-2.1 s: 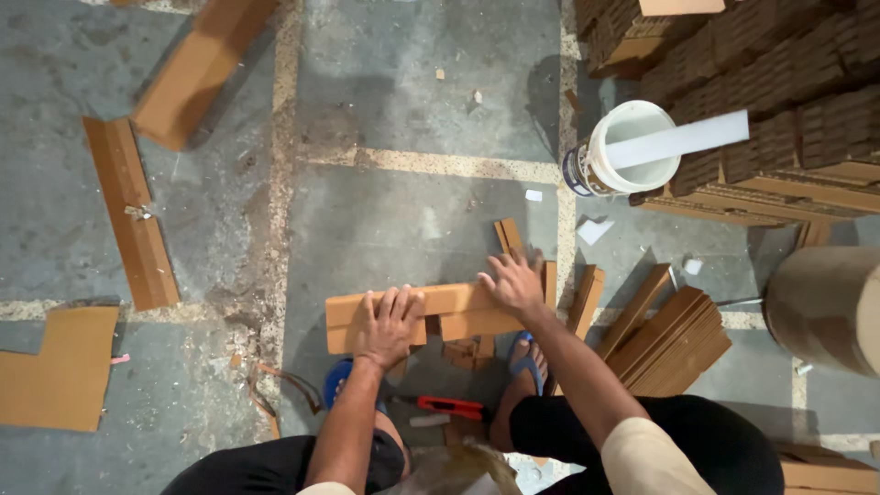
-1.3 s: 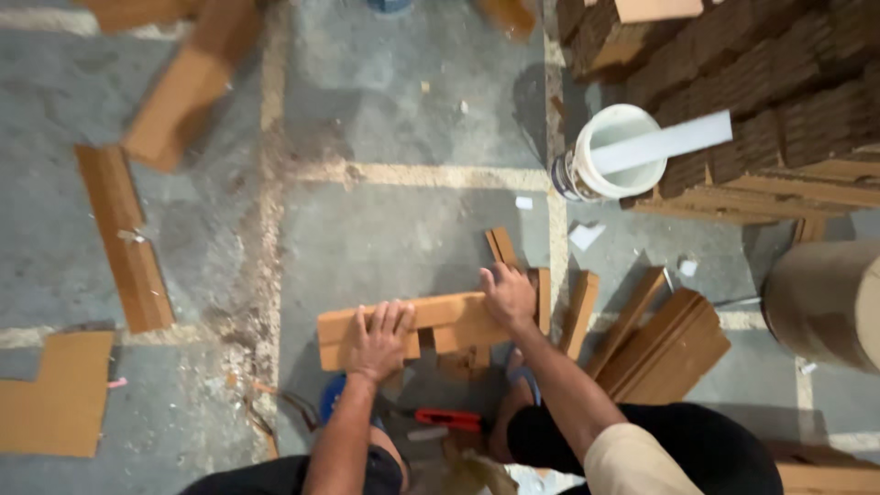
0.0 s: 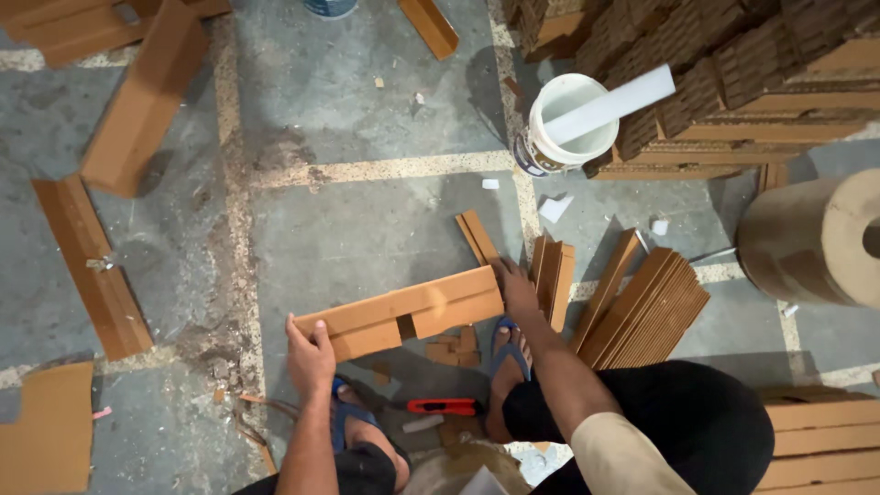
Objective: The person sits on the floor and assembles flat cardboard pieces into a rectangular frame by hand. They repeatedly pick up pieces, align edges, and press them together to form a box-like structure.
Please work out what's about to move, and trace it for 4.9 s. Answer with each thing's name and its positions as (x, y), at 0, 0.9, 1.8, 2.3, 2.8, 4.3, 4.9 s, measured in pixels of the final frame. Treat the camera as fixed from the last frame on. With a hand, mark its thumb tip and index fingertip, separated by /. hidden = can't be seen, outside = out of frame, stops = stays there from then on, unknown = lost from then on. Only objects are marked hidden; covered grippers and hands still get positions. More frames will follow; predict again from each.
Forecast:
left hand: (319, 324)/(287, 317) (300, 335)/(300, 326) (402, 292)/(394, 284) (398, 280)/(389, 274) (330, 317)/(314, 311) (343, 316)/(327, 303) (382, 303)/(356, 284)
right hand: (498, 288)/(494, 262) (503, 274)/(494, 264) (403, 286)/(407, 277) (400, 279)/(405, 272) (448, 287)/(460, 265) (456, 287)/(467, 266) (417, 293)/(431, 272)

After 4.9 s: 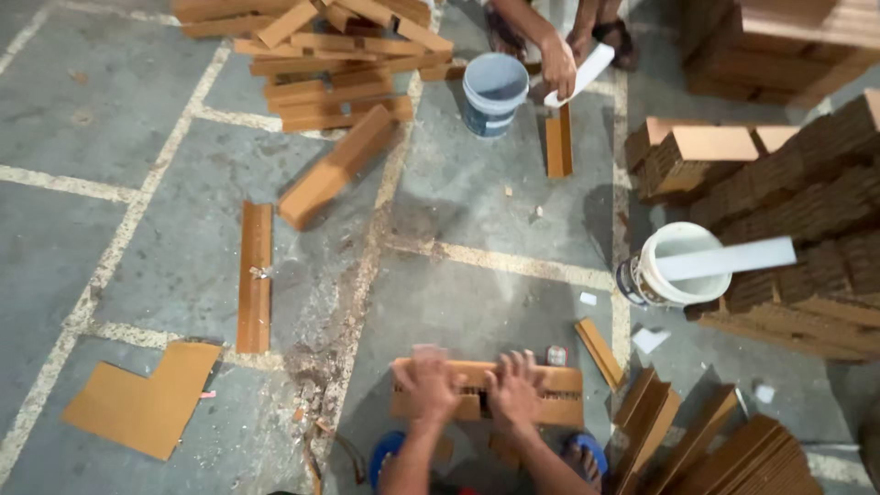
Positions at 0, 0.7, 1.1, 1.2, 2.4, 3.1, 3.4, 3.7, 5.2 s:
layered honeycomb cardboard block: (481, 391) (479, 386) (476, 393) (477, 400) (473, 387) (473, 388) (475, 397) (475, 390) (471, 371)
left hand: (457, 371)/(439, 346) (467, 373)/(453, 348) (418, 383)/(405, 367) (421, 380)/(407, 364) (433, 370)/(423, 349) (433, 365)/(416, 345) (474, 377)/(461, 359) (473, 377)/(462, 356) (386, 368)/(373, 377)
right hand: (490, 373)/(507, 357) (481, 377)/(491, 351) (548, 386)/(556, 372) (548, 380)/(554, 368) (520, 374)/(534, 352) (517, 374)/(536, 349) (478, 378)/(488, 360) (477, 373)/(486, 355) (562, 373)/(566, 380)

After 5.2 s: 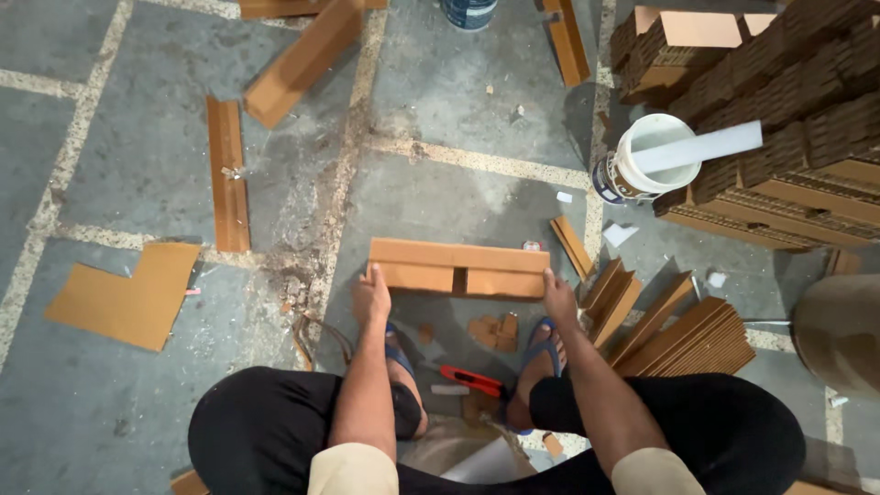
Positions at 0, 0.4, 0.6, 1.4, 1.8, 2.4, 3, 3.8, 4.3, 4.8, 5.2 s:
layered honeycomb cardboard block: (459, 268) (463, 266) (462, 266) (470, 253) (467, 266) (472, 256) stops
notched cardboard channel strip: (564, 30) (564, 30) (564, 30) (564, 30) (564, 30) (484, 100) (483, 92) (539, 100) (582, 140) (557, 154) (674, 225)
left hand: (377, 265)/(365, 276) (456, 301)/(454, 240) (445, 281)/(455, 244) (455, 301)/(458, 255) (459, 271)/(450, 271) (442, 295)/(447, 243) (448, 279)/(457, 224) (493, 220)/(491, 188) (515, 259)/(517, 241) (522, 260)/(522, 247) (537, 315)/(536, 279)
right hand: (545, 266)/(548, 275) (479, 300)/(494, 240) (484, 290)/(489, 239) (494, 305)/(500, 302) (506, 294)/(504, 286) (466, 196)/(496, 170) (469, 183)/(506, 162) (503, 279)/(488, 237) (509, 303)/(502, 269) (513, 295)/(523, 244) (569, 265)/(587, 208)

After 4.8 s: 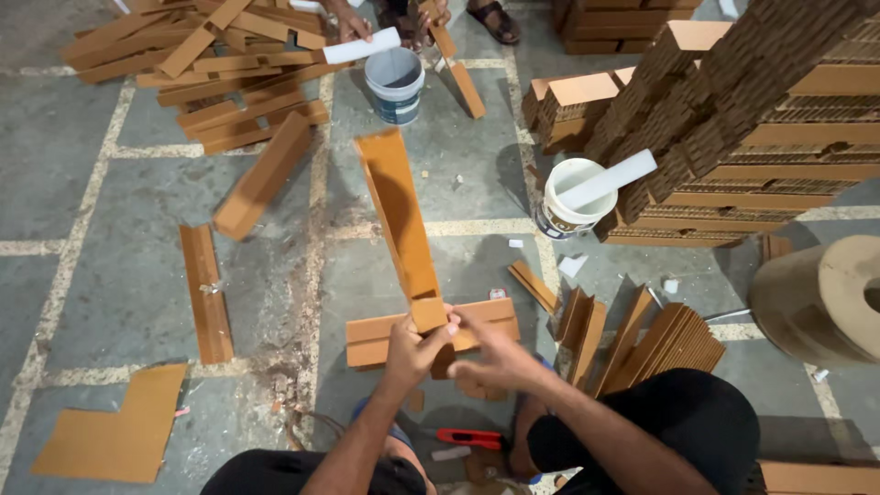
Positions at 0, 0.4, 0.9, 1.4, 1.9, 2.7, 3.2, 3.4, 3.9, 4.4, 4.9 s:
layered honeycomb cardboard block: (432, 333) (432, 333) (432, 333) (432, 333) (432, 333) (432, 333) (432, 333) (432, 333) (432, 333) (432, 333) (424, 313)
notched cardboard channel strip: (407, 247) (496, 290) (442, 317) (431, 335) (455, 315) (351, 246) (365, 252) (374, 249) (417, 319) (425, 344) (419, 329)
left hand: (451, 328)/(450, 315) (483, 376)/(478, 341) (452, 339)/(447, 302) (448, 323)/(434, 310) (454, 337)/(432, 278) (421, 307)/(414, 294) (421, 306)/(418, 302) (424, 309)/(418, 298) (394, 329)/(396, 312) (408, 373)/(404, 345) (404, 364)/(401, 312)
right hand: (455, 362)/(456, 311) (484, 325)/(494, 270) (450, 360)/(445, 311) (448, 354)/(436, 328) (461, 325)/(455, 305) (437, 372)/(431, 347) (430, 375)/(428, 361) (431, 379)/(420, 349) (465, 336)/(465, 284) (465, 363)/(459, 332) (459, 351)/(454, 312)

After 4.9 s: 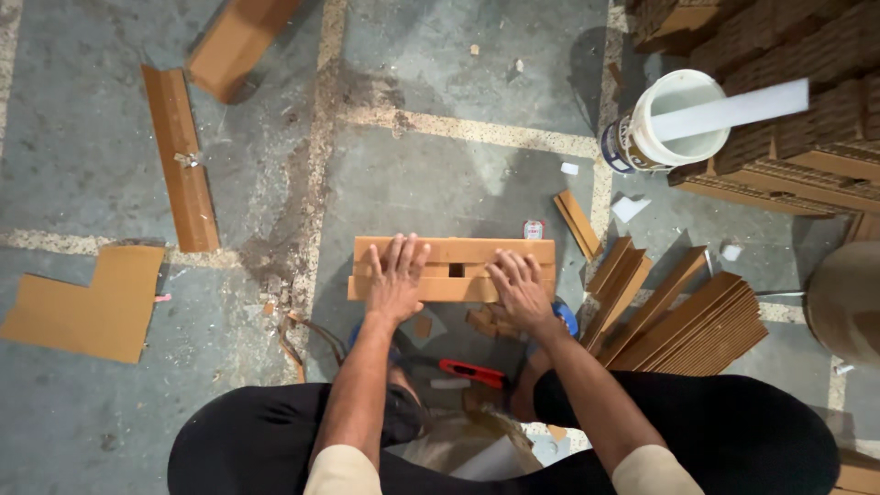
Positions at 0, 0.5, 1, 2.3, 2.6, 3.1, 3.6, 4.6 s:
layered honeycomb cardboard block: (454, 256) (460, 251) (436, 264) (454, 254) (456, 254) (452, 257) (449, 266) (453, 234)
left hand: (421, 305)/(427, 250) (428, 303)/(440, 240) (441, 301)/(425, 251) (373, 270)/(352, 265) (373, 273)/(352, 268) (367, 267)/(351, 261) (368, 271)/(350, 265) (430, 292)/(436, 233)
right hand: (486, 304)/(489, 261) (492, 298)/(492, 240) (481, 300)/(480, 245) (534, 275)/(554, 259) (532, 276)/(549, 262) (530, 283)/(553, 268) (531, 287)/(548, 272) (481, 288)/(482, 231)

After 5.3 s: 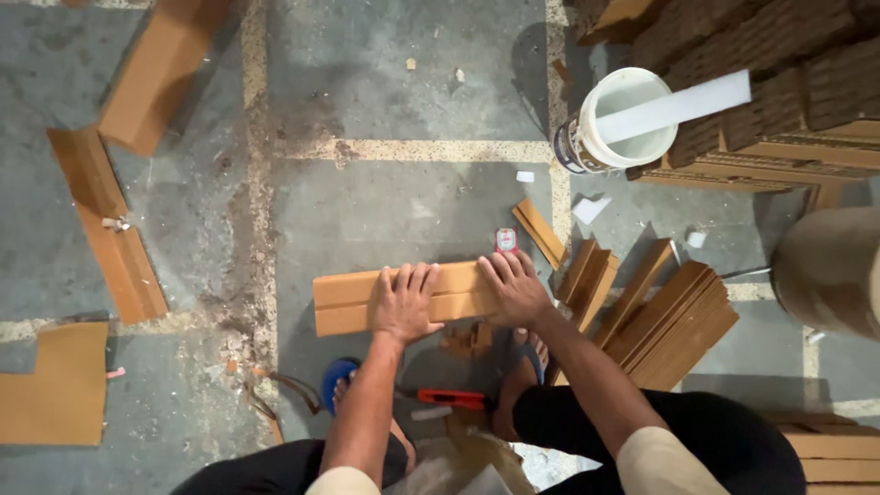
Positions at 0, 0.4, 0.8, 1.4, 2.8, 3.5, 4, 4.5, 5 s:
left hand: (440, 326)/(433, 265) (442, 324)/(432, 263) (443, 326)/(436, 267) (374, 335)/(360, 272) (414, 316)/(389, 263) (409, 302)/(378, 264) (481, 298)/(456, 257) (369, 285)/(343, 260) (440, 314)/(414, 262)
right hand: (487, 319)/(485, 258) (479, 320)/(481, 257) (472, 321)/(471, 259) (469, 320)/(468, 262) (472, 321)/(470, 262) (473, 323)/(469, 263) (470, 315)/(469, 263) (471, 326)/(470, 263) (468, 328)/(470, 263)

